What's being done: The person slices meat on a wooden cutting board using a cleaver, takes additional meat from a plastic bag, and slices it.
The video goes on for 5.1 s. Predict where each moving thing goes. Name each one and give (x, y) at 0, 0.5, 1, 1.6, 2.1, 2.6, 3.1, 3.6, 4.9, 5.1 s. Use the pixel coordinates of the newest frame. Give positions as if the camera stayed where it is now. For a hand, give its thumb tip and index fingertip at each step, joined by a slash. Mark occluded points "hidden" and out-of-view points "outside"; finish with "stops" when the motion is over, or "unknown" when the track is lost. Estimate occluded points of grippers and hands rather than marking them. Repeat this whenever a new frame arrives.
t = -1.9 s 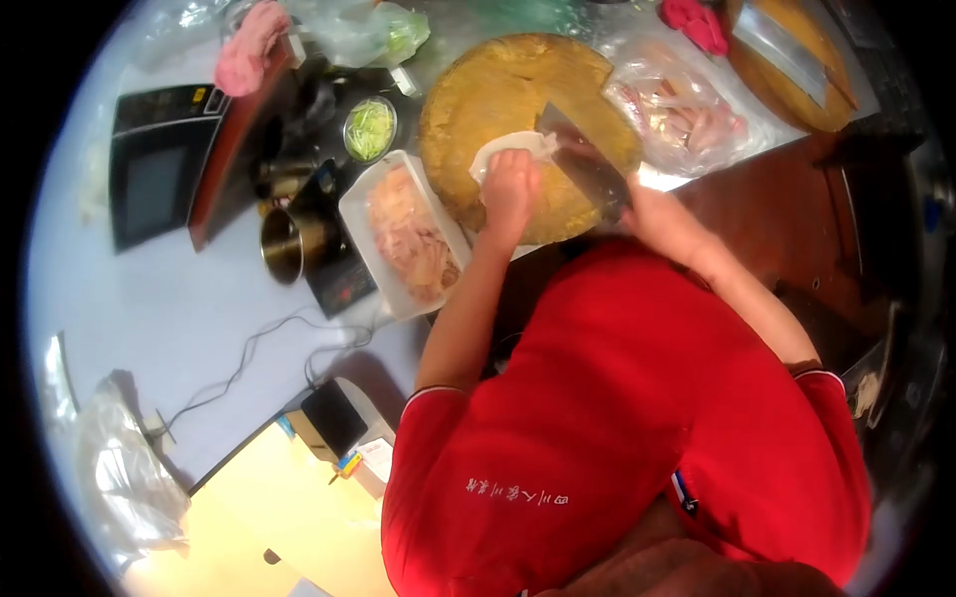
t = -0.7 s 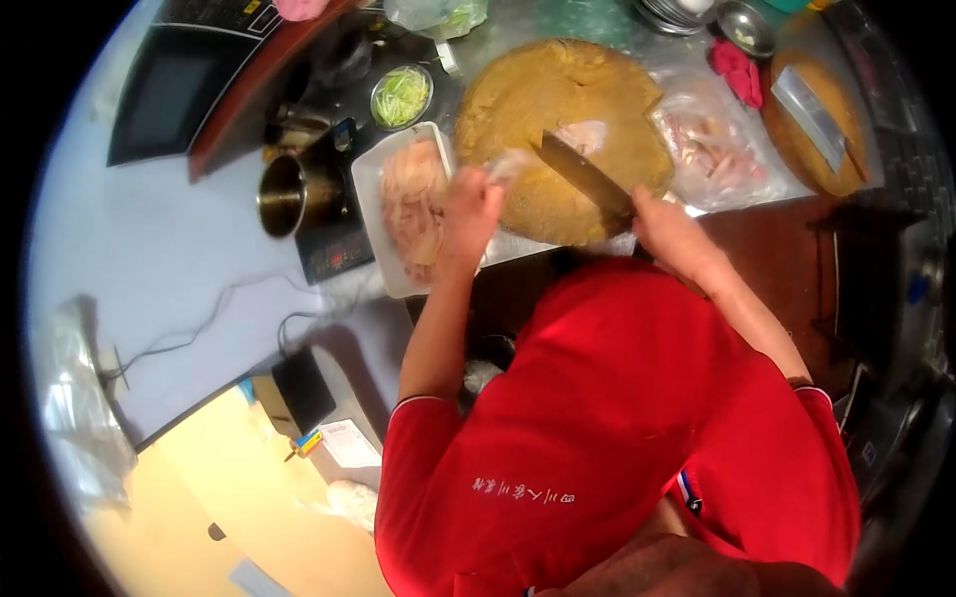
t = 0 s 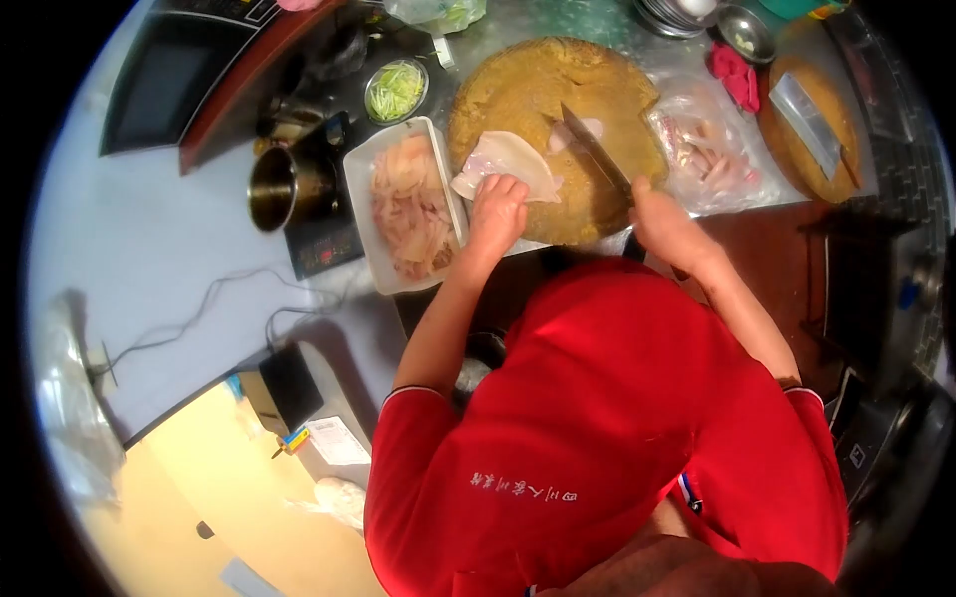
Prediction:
steel cleaver: (597, 154) (646, 192) (651, 193) (645, 193) (623, 183) (538, 173) (537, 175) (529, 171) (525, 179) (538, 188)
large pale meat piece: (506, 164) (504, 144) (534, 168) (515, 160) (536, 175) (485, 171) stops
small pale meat scrap: (577, 136) (585, 134) (557, 110) hidden hidden hidden hidden hidden hidden hidden
left hand: (517, 204)/(523, 197) (563, 141)/(560, 129) (543, 130)/(544, 126) (521, 177)/(529, 160) (545, 206)/(554, 201) (537, 205)/(536, 187) (534, 199)/(533, 175) (557, 194)/(543, 162) (551, 207)/(542, 177) (550, 207)/(543, 176)
right hand: (638, 209)/(645, 200) (676, 254)/(678, 237) (676, 248)/(678, 231) (674, 250)/(673, 228) (656, 254)/(648, 219) (585, 220)/(585, 183) (579, 220)/(585, 182) (574, 214)/(578, 176) (570, 220)/(574, 184) (583, 233)/(587, 198)

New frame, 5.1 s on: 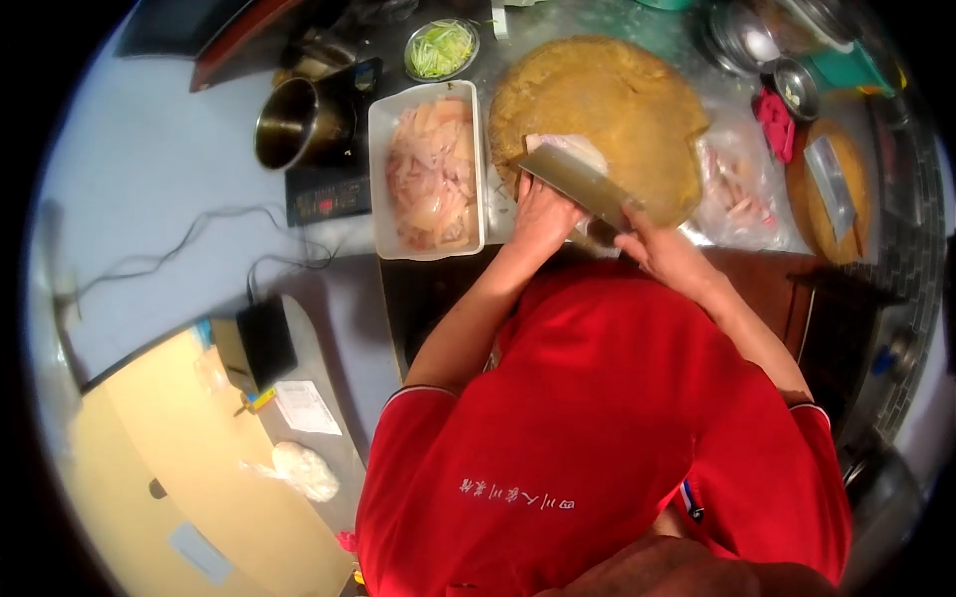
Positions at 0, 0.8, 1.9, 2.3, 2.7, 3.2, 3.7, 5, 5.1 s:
steel cleaver: (581, 184) (567, 170) (566, 180) (554, 175) (551, 178) (537, 176) (545, 182) (554, 200) (558, 205)
left hand: (585, 205)/(586, 173) (540, 194)/(533, 172) (573, 203)/(573, 179) (577, 201)/(569, 171) (574, 204)/(569, 177) (566, 209)/(565, 185) (564, 208)/(567, 189) (562, 219)/(564, 206) (561, 220)/(564, 207)
right hand: (619, 239)/(626, 205) (611, 219)/(616, 191) (613, 235)/(616, 200) (597, 228)/(603, 193) (594, 228)/(598, 194) (582, 225)/(586, 190) (592, 232)/(595, 199) (604, 248)/(605, 219) (608, 255)/(610, 225)

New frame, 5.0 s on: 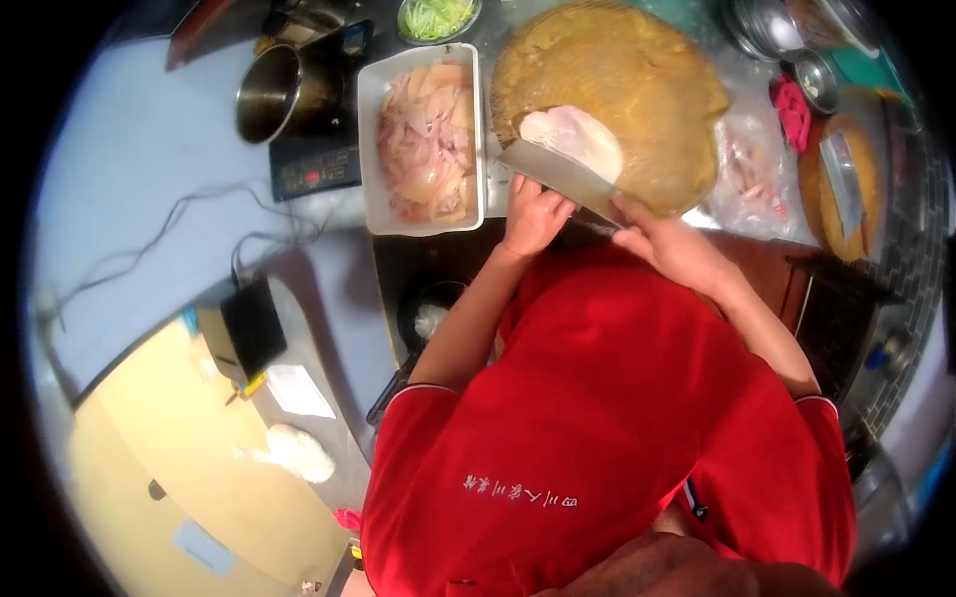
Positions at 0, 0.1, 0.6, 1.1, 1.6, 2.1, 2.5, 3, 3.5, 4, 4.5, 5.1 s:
steel cleaver: (563, 178) (568, 183) (557, 180) (562, 184) (575, 198) (576, 198) (683, 143) (740, 151) (669, 142) (631, 132) (629, 127) (618, 120)
large pale meat piece: (574, 142) (574, 142) (574, 142) (574, 142) (574, 142) (574, 142) (608, 149) (723, 176) (669, 157) (647, 103) stops
left hand: (568, 196)/(572, 182) (568, 197)/(572, 183) (567, 196)/(572, 182) (562, 196)/(567, 184) (561, 200)/(564, 186) (562, 199)/(562, 195) (565, 148)/(565, 141) (654, 139)/(657, 129) (599, 125)/(606, 115) (580, 117)/(594, 95) (603, 142)/(600, 119) (621, 159)/(618, 122)
right hand: (617, 234)/(617, 200) (621, 241)/(622, 207) (615, 233)/(612, 202) (619, 239)/(619, 209) (634, 251)/(630, 220) (632, 239)/(625, 219) (705, 216)/(696, 198) (745, 227)/(741, 205) (698, 212)/(694, 188) (666, 202)/(670, 177) (663, 193)/(670, 164) (653, 182)/(660, 152)

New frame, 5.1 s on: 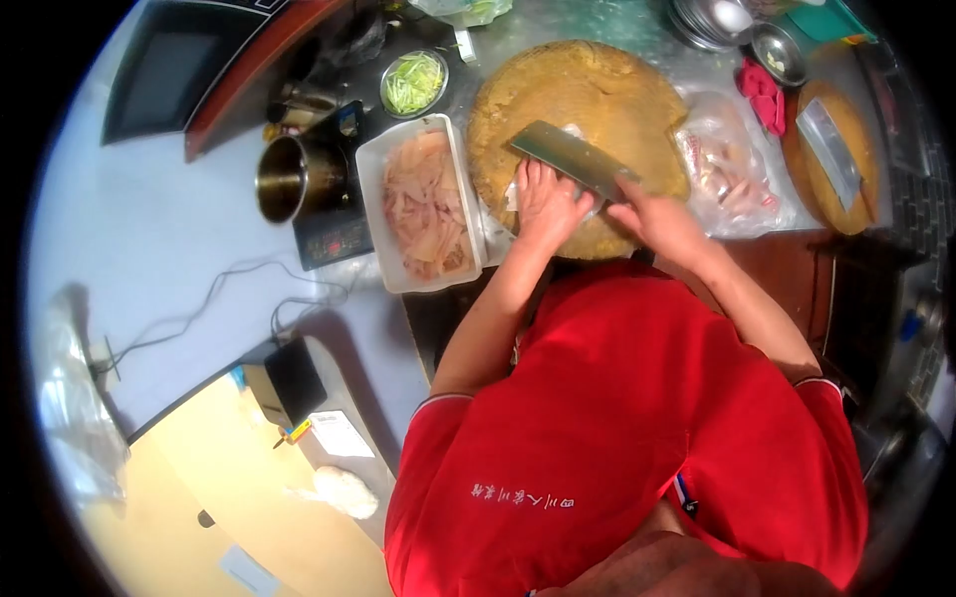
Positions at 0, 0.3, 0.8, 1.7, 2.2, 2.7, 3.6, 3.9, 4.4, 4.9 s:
steel cleaver: (574, 160) (575, 172) (565, 171) (549, 176) (552, 187) (557, 201) (537, 200) (543, 213) (537, 213) (524, 215)
left hand: (590, 193)/(579, 159) (588, 197)/(579, 165) (585, 198)/(577, 169) (576, 204)/(569, 179) (572, 208)/(567, 187) (573, 217)/(568, 193) (566, 222)/(561, 202) (562, 224)/(556, 204) (559, 227)/(556, 210) (547, 230)/(546, 219)
right hand: (615, 210)/(621, 178) (620, 221)/(627, 190) (610, 217)/(616, 184) (595, 219)/(599, 186) (601, 232)/(604, 198) (608, 244)/(609, 209) (590, 240)/(592, 211) (599, 248)/(599, 218) (591, 249)/(592, 225) (581, 248)/(581, 225)

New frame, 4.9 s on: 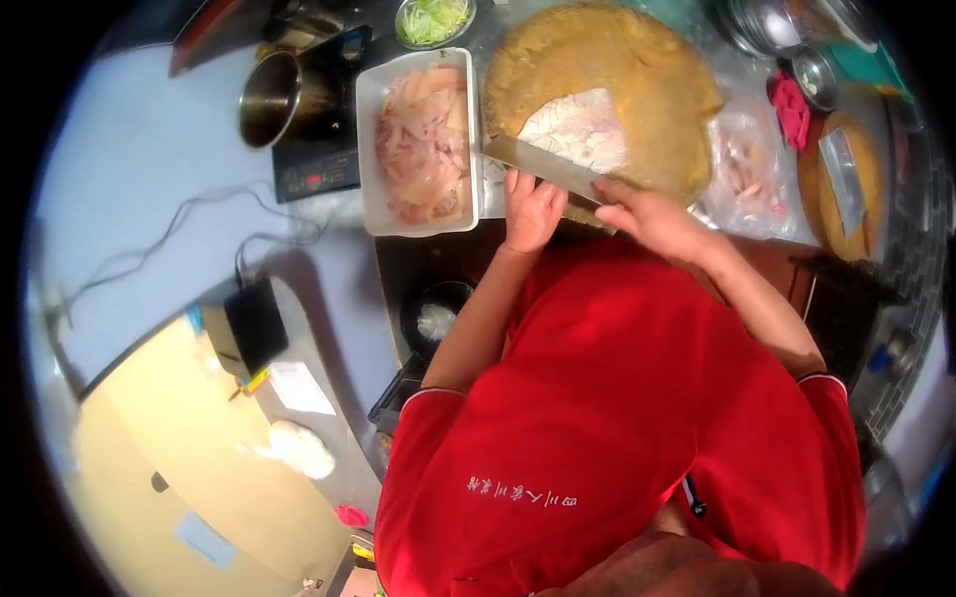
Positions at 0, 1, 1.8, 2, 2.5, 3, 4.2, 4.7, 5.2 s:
steel cleaver: (545, 167) (594, 166) (576, 114) (541, 103) (680, 162) (642, 182) (601, 170) (578, 168) (570, 174)
large pale meat piece: (575, 133) (575, 133) (575, 133) (575, 133) (580, 144) (579, 158) (558, 180) (550, 176) (543, 177)
left hand: (559, 189)/(561, 177) (551, 174)/(552, 168) (595, 160)/(592, 149) (597, 162)/(592, 150) (576, 153)/(575, 141) (543, 167)/(532, 165) (533, 200)/(532, 209) (525, 190)/(523, 200) (527, 187)/(531, 194)
right hand: (604, 214)/(602, 190) (637, 220)/(627, 192) (641, 145)/(644, 130) (610, 130)/(610, 114) (745, 210)/(751, 194) (661, 262)/(678, 260) (633, 239)/(652, 232) (606, 247)/(624, 242) (594, 244)/(612, 239)

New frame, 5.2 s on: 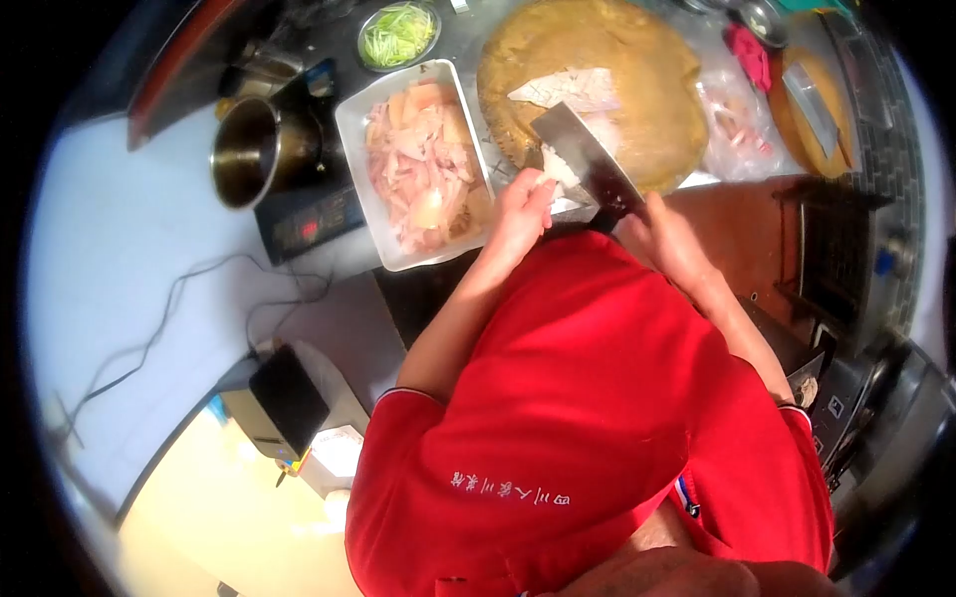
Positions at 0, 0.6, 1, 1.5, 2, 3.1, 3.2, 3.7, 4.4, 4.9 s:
steel cleaver: (589, 160) (607, 171) (654, 171) (564, 181) (640, 121) (616, 111) (631, 116) (567, 141) (636, 129) (526, 159)
large pale meat piece: (557, 170) (555, 173) (599, 142) (521, 137) (435, 186) (438, 178) (438, 178) (438, 178) (438, 178) hidden
tapered pale meat strip: (566, 90) (566, 90) (566, 90) (566, 90) (566, 90) (551, 112) (545, 116) (530, 123) (598, 90) hidden
left hand: (552, 182)/(555, 188) (558, 178)/(559, 174) (593, 165)/(589, 126) (529, 163)/(516, 128) (416, 186)/(413, 178) (543, 124)/(541, 126) (539, 124)/(541, 126) (518, 133)/(518, 132) (591, 95)/(576, 68) (446, 116)/(427, 102)
right hand: (629, 222)/(644, 213) (655, 223)/(663, 211) (669, 224)/(667, 217) (598, 224)/(591, 206) (657, 192)/(672, 192) (647, 178)/(659, 171) (653, 178)/(664, 169) (619, 199)/(625, 181) (650, 191)/(649, 178) (586, 218)/(587, 207)

